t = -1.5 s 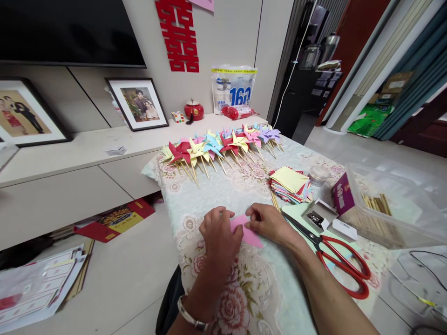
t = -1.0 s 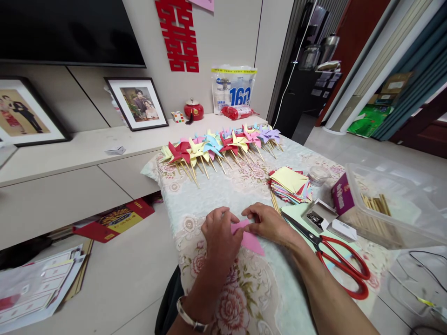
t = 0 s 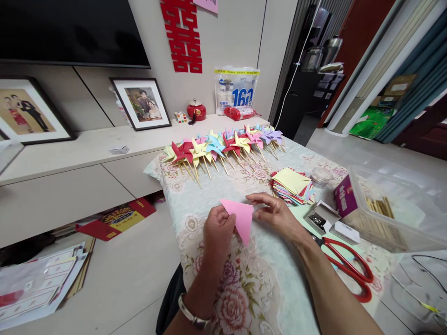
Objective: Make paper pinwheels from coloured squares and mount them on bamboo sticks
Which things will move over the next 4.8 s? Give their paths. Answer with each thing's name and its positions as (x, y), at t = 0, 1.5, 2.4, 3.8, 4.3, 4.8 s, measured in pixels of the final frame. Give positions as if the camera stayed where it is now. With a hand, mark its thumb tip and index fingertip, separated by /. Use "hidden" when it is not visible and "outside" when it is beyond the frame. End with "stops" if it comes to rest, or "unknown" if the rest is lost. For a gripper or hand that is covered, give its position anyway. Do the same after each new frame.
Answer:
pink paper square: (240, 218) (240, 214) (241, 215) (242, 215) (254, 194) (254, 202)
left hand: (237, 214)/(230, 208) (242, 219)/(234, 207) (233, 221)/(227, 205) (234, 221)/(229, 206) (255, 206)/(251, 185) (259, 204)/(255, 189)
right hand: (254, 215)/(245, 202) (247, 217)/(248, 213) (246, 222)/(244, 205) (248, 219)/(243, 204) (263, 204)/(259, 186) (262, 208)/(258, 189)

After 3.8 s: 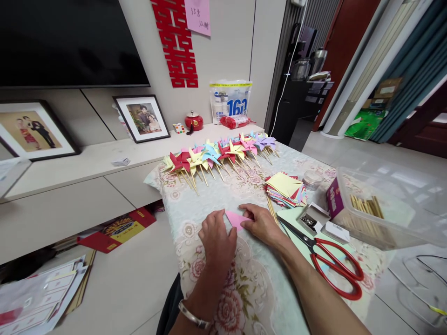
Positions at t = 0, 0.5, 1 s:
pink paper square: (237, 220) (246, 198) (246, 206)
left hand: (229, 226)/(224, 211) (247, 210)/(243, 190) (250, 208)/(247, 194)
right hand: (243, 224)/(238, 209) (254, 208)/(251, 191) (253, 211)/(250, 193)

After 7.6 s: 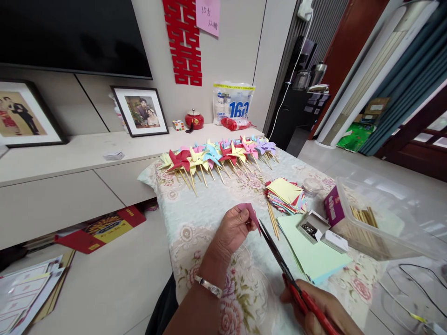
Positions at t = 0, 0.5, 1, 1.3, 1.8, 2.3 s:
pink paper square: (250, 214) (249, 214) (249, 211) (251, 208) (261, 213) (258, 228)
red-handled scissors: hidden hidden (286, 267) (287, 202) (287, 204) (278, 211)
left hand: (251, 211)/(250, 215) (252, 211)/(252, 215) (250, 207)/(248, 209) (253, 205)/(249, 209) (261, 214)/(257, 211) (262, 215)/(265, 215)

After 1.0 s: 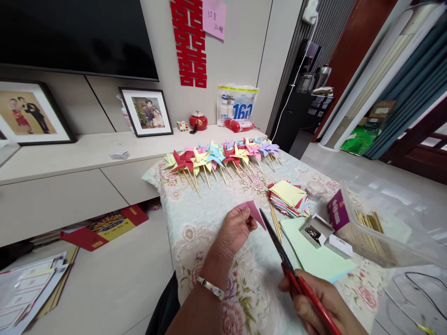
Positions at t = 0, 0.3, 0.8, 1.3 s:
pink paper square: (252, 212) (254, 210) (264, 215) (261, 230)
red-handled scissors: (289, 270) (290, 205) (291, 207) (281, 213)
left hand: (254, 209)/(251, 210) (257, 206)/(252, 211) (264, 216)/(260, 213) (265, 216)/(268, 217)
right hand: (287, 288)/(279, 289) (273, 213)/(277, 209) (274, 213)/(278, 206) (269, 227)/(269, 215)

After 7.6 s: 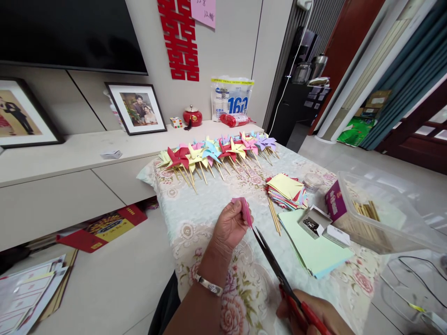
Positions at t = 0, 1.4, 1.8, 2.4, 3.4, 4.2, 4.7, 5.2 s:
pink paper square: (246, 211) (248, 213) (248, 214) (247, 209) (251, 210) (255, 207) (253, 210) (243, 208)
red-handled scissors: hidden hidden hidden (305, 268) (310, 250) (315, 246) stops
left hand: (243, 200)/(240, 207) (247, 202)/(243, 210) (247, 203)/(245, 209) (245, 201)/(243, 204) (249, 201)/(246, 205) (252, 202)/(249, 194) (252, 203)/(249, 198) (244, 202)/(236, 198)

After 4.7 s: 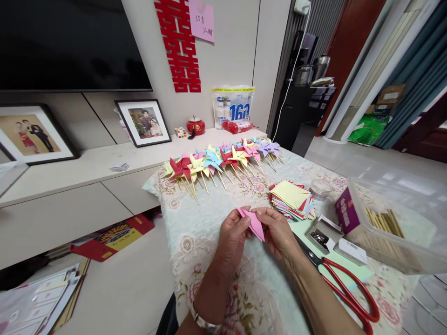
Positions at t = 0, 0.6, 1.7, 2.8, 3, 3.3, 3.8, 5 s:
pink paper square: (254, 223) (244, 220) (253, 221) (242, 221) (239, 220) (246, 218) (247, 216) (249, 216)
left hand: (252, 216)/(250, 209) (244, 214)/(237, 209) (242, 212)/(244, 216) (241, 214)/(241, 210) (239, 214)/(238, 210) (248, 217)/(246, 210) (251, 216)/(249, 210) (253, 217)/(251, 209)
right hand: (254, 211)/(254, 215) (253, 216)/(250, 208) (254, 213)/(256, 218) (257, 211)/(252, 206) (248, 228)/(248, 202) (252, 216)/(252, 208) (252, 216)/(253, 213) (254, 215)/(256, 204)

